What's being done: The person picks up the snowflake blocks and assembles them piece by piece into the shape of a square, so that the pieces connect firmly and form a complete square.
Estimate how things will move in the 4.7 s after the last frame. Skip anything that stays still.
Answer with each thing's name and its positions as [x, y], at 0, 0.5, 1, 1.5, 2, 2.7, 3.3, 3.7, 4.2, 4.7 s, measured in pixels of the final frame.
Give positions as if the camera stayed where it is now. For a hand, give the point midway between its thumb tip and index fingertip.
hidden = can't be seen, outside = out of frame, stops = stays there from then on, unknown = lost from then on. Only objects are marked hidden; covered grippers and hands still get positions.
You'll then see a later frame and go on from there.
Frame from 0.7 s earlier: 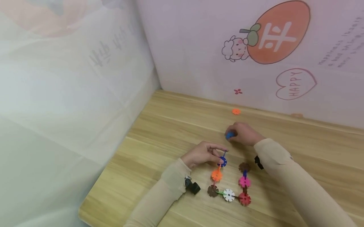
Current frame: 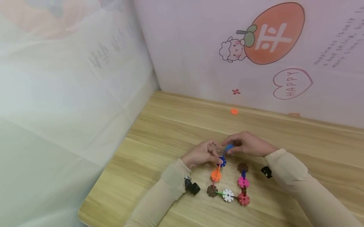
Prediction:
light blue snowflake block: [230, 148] [232, 146] [240, 156] [240, 165] [240, 167] stops
right hand: [228, 150] [229, 152] [239, 160] [240, 168] [240, 170] [236, 170] [241, 163] stops

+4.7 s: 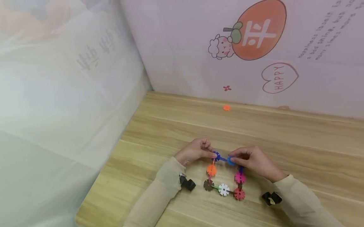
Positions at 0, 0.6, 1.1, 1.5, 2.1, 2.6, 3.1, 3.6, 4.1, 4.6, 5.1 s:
light blue snowflake block: [231, 161] [231, 163] [229, 162] [230, 161] [229, 161] [228, 160] [224, 156] [224, 155] [220, 158] stops
orange snowflake block: [227, 108] [227, 108] [227, 108] [227, 108] [227, 108] [227, 108] [226, 107] [230, 114] [235, 121] [234, 142] [231, 156]
left hand: [214, 153] [213, 153] [214, 153] [215, 153] [215, 154] [221, 154] [219, 152] [220, 151] [223, 155] [222, 156] [223, 158]
right hand: [234, 159] [233, 161] [232, 161] [231, 157] [232, 152] [237, 132] [229, 110] [233, 116] [238, 122] [238, 142] [235, 158]

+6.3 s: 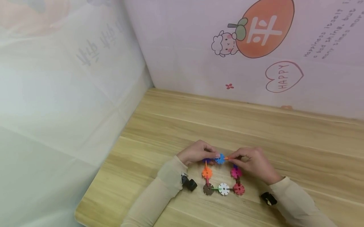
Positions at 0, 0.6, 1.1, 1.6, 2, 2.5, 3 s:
left hand: [223, 157] [223, 156] [222, 155] [222, 156] [223, 157] [223, 157] [230, 152]
right hand: [233, 161] [234, 156] [235, 157] [239, 156] [239, 157] [237, 157] [243, 153]

